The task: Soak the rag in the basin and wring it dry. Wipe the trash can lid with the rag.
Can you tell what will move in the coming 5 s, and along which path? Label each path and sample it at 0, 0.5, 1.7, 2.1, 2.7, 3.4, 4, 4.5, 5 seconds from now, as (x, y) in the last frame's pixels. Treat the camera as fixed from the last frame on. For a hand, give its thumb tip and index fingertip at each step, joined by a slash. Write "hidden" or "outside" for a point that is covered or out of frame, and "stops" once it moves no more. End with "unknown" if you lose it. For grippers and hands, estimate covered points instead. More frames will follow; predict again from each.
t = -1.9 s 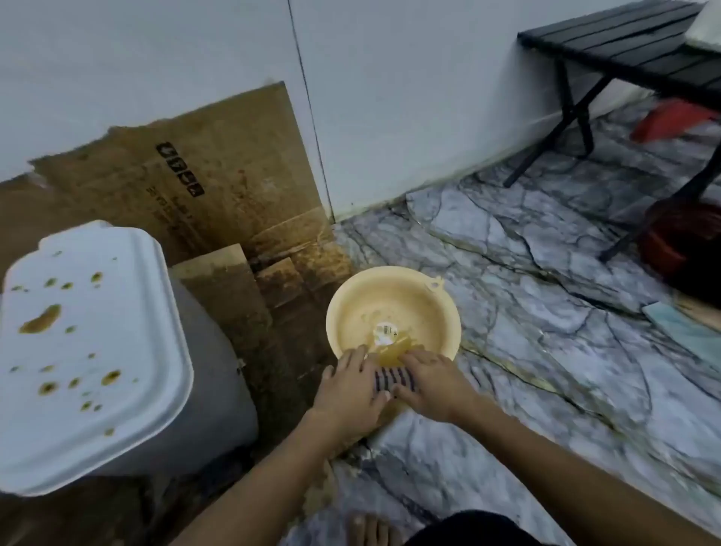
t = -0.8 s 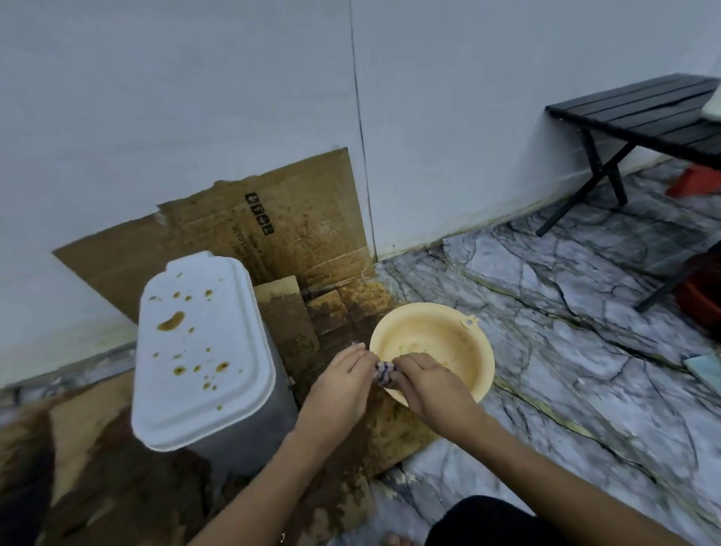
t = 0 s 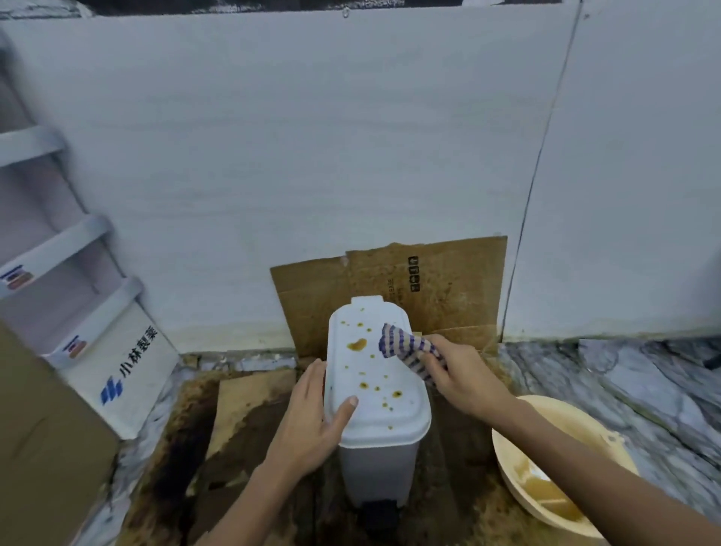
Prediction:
blue and white checked rag: (408, 347) (393, 315) (340, 322) (346, 356) (374, 332) (365, 388) (379, 397) (385, 407) (388, 404)
left hand: (354, 394)/(322, 356) (379, 413)/(328, 354) (378, 420)/(324, 357) (381, 424)/(330, 362) (380, 422)/(328, 358) (383, 427)/(335, 362) (384, 433)/(335, 363) stops
right hand: (422, 353)/(414, 351) (401, 316)/(393, 307) (331, 328)/(324, 313) (338, 376)/(324, 352) (379, 342)/(372, 323) (362, 403)/(342, 379) (388, 410)/(370, 379) (390, 424)/(372, 387) (394, 421)/(376, 385)

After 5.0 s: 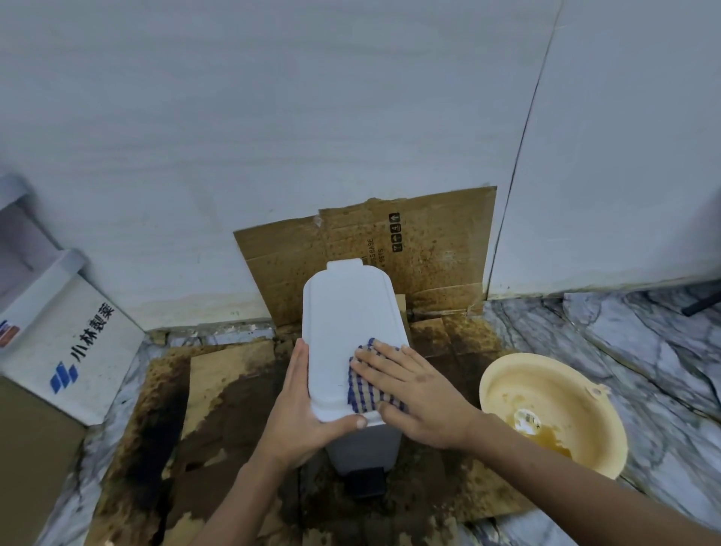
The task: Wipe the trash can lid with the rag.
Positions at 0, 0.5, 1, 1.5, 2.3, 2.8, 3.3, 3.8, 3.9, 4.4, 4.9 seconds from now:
blue and white checked rag: (370, 381) (349, 286) (350, 297) (329, 306) (333, 272) (354, 312) (322, 343) (325, 337) (321, 351) (324, 350) (318, 352)
left hand: (371, 417)/(313, 334) (365, 399)/(301, 327) (365, 401)/(304, 329) (362, 398)/(299, 331) (360, 398)/(301, 330) (365, 401)/(301, 332) (367, 400)/(309, 340) (369, 398)/(316, 339) (367, 399)/(308, 337) (364, 401)/(301, 336) (363, 402)/(322, 352)
right hand: (378, 399)/(356, 360) (349, 293)/(340, 273) (348, 308)/(337, 285) (321, 316)/(308, 296) (335, 272)/(328, 259) (358, 320)/(344, 300) (312, 354)/(298, 350) (311, 345)/(306, 353) (309, 358)/(303, 368) (320, 359)/(303, 357) (299, 371)/(299, 375)

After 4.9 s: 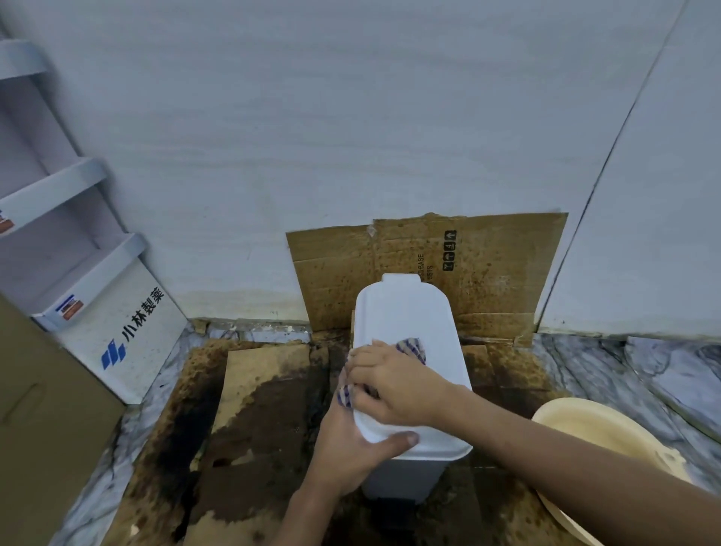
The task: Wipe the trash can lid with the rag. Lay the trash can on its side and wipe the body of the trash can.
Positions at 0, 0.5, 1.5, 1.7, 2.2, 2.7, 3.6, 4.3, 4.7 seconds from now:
blue and white checked rag: (372, 371) (397, 314) (459, 383) (442, 427) (387, 465) (436, 436) (357, 350) (365, 383) (426, 373)
gray pedal trash can with white lid: (408, 388) (408, 388) (405, 389) (383, 388) (356, 390) (373, 407) (375, 427) (377, 425) (382, 427)
left hand: (419, 435)/(374, 371) (423, 430)/(357, 342) (443, 406)/(379, 330) (404, 391)/(347, 338) (363, 374)/(314, 324) (350, 379)/(323, 357) (342, 407)/(326, 349) (346, 404)/(322, 347) (348, 402)/(337, 350)
right hand: (351, 390)/(347, 393) (393, 320)/(380, 297) (469, 385)/(464, 360) (447, 427)/(443, 400) (394, 454)/(390, 436) (454, 419)/(452, 403) (355, 351)/(359, 328) (361, 394)/(361, 362) (424, 369)/(423, 354)

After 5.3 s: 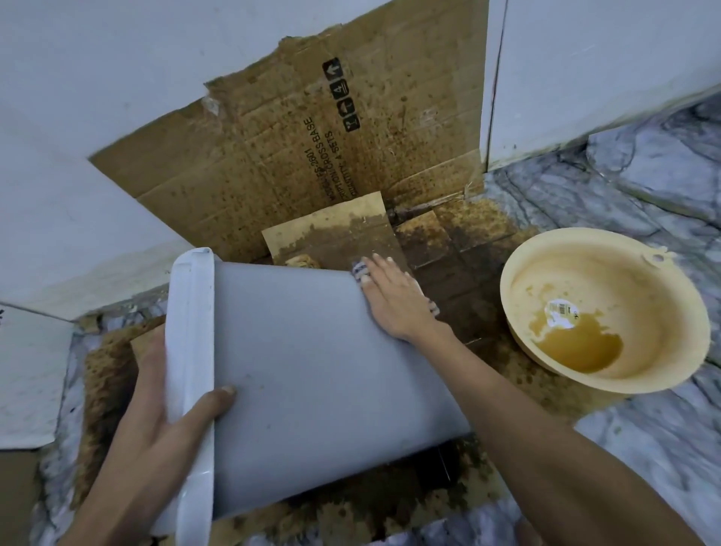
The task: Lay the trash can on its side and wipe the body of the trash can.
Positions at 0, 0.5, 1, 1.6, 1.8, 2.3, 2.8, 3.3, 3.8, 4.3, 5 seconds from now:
blue and white checked rag: (381, 281) (394, 292) (392, 353) (419, 312) (417, 318) (366, 380) (258, 382) (255, 370) (393, 347) (411, 373) (396, 359)
left hand: (242, 382)/(190, 311) (230, 380)/(180, 314) (212, 402)/(172, 317) (218, 391)/(174, 299) (219, 393)/(179, 300) (219, 394)/(181, 306) (207, 386)/(177, 315) (206, 369)/(161, 313) (202, 369)/(159, 311) (212, 365)/(173, 314) (215, 364)/(175, 316)
right hand: (368, 278)/(367, 258) (384, 289)/(389, 267) (350, 369)/(341, 333) (406, 315)/(408, 291) (426, 323)/(425, 299) (360, 385)/(355, 354) (237, 412)/(228, 354) (225, 384)/(238, 322) (384, 354)/(402, 316) (417, 385)/(419, 347) (397, 371)/(391, 331)

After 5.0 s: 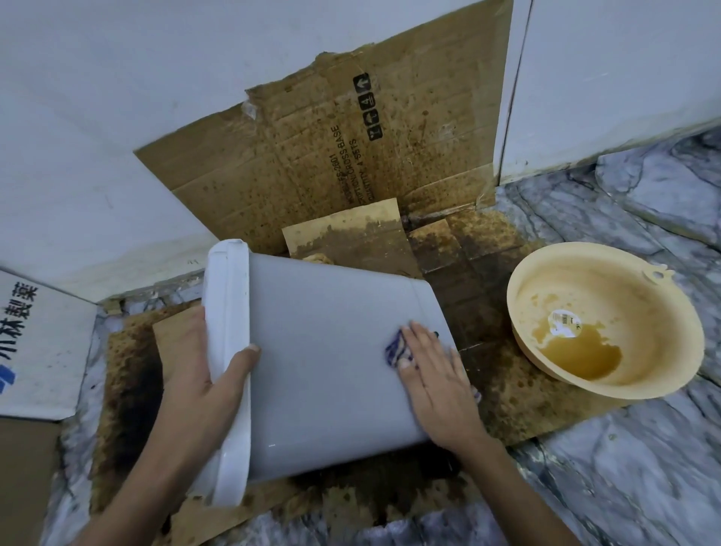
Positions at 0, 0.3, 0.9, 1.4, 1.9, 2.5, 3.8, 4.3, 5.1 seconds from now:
blue and white checked rag: (408, 351) (423, 294) (413, 290) (393, 239) (397, 256) (397, 271) (300, 276) (286, 257) (358, 270)
gray pedal trash can with white lid: (321, 366) (324, 367) (329, 371) (322, 327) (326, 337) (316, 339) (319, 338) (321, 335) (328, 327)
left hand: (251, 340)/(217, 296) (261, 295)/(212, 290) (264, 336)/(222, 256) (279, 321)/(220, 201) (287, 250)/(226, 175) (295, 203)/(251, 177) (254, 276)/(217, 200) (264, 277)/(235, 185) (262, 286)/(230, 192)
right hand: (408, 362)/(404, 326) (424, 297)/(434, 287) (404, 287)/(399, 266) (398, 242)/(392, 216) (402, 259)/(394, 236) (405, 273)/(397, 246) (319, 276)/(302, 240) (290, 262)/(277, 225) (363, 266)/(351, 235)

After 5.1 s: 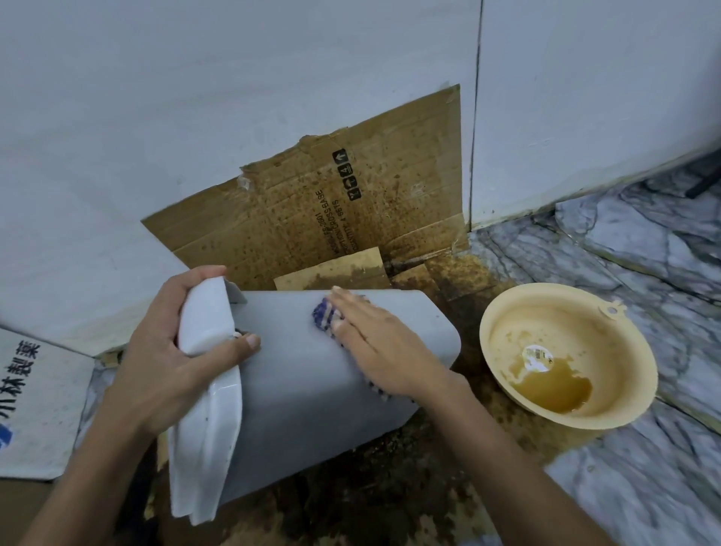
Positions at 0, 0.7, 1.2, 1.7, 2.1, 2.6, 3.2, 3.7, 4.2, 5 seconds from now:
blue and white checked rag: (335, 323) (422, 317) (361, 319) (426, 299) (434, 300) (463, 344) (447, 361) (401, 362) (363, 378) (336, 324)
gray pedal trash can with white lid: (304, 377) (311, 377) (315, 372) (310, 373) (311, 366) (330, 399) (311, 412) (317, 380) stops
left hand: (249, 347)/(225, 271) (260, 353)/(238, 273) (267, 347)/(248, 265) (268, 339)/(245, 267) (245, 380)/(206, 303) (225, 355)/(211, 311) (220, 384)/(215, 378) (258, 398)/(208, 337) (269, 397)/(227, 349) (270, 409)/(220, 350)
right hand: (338, 320)/(329, 292) (424, 315)/(420, 295) (365, 317)/(356, 291) (422, 286)/(421, 294) (434, 278)/(431, 302) (472, 331)/(460, 347) (460, 344)/(447, 362) (406, 367)/(401, 353) (365, 384)/(367, 355) (341, 334)/(339, 315)

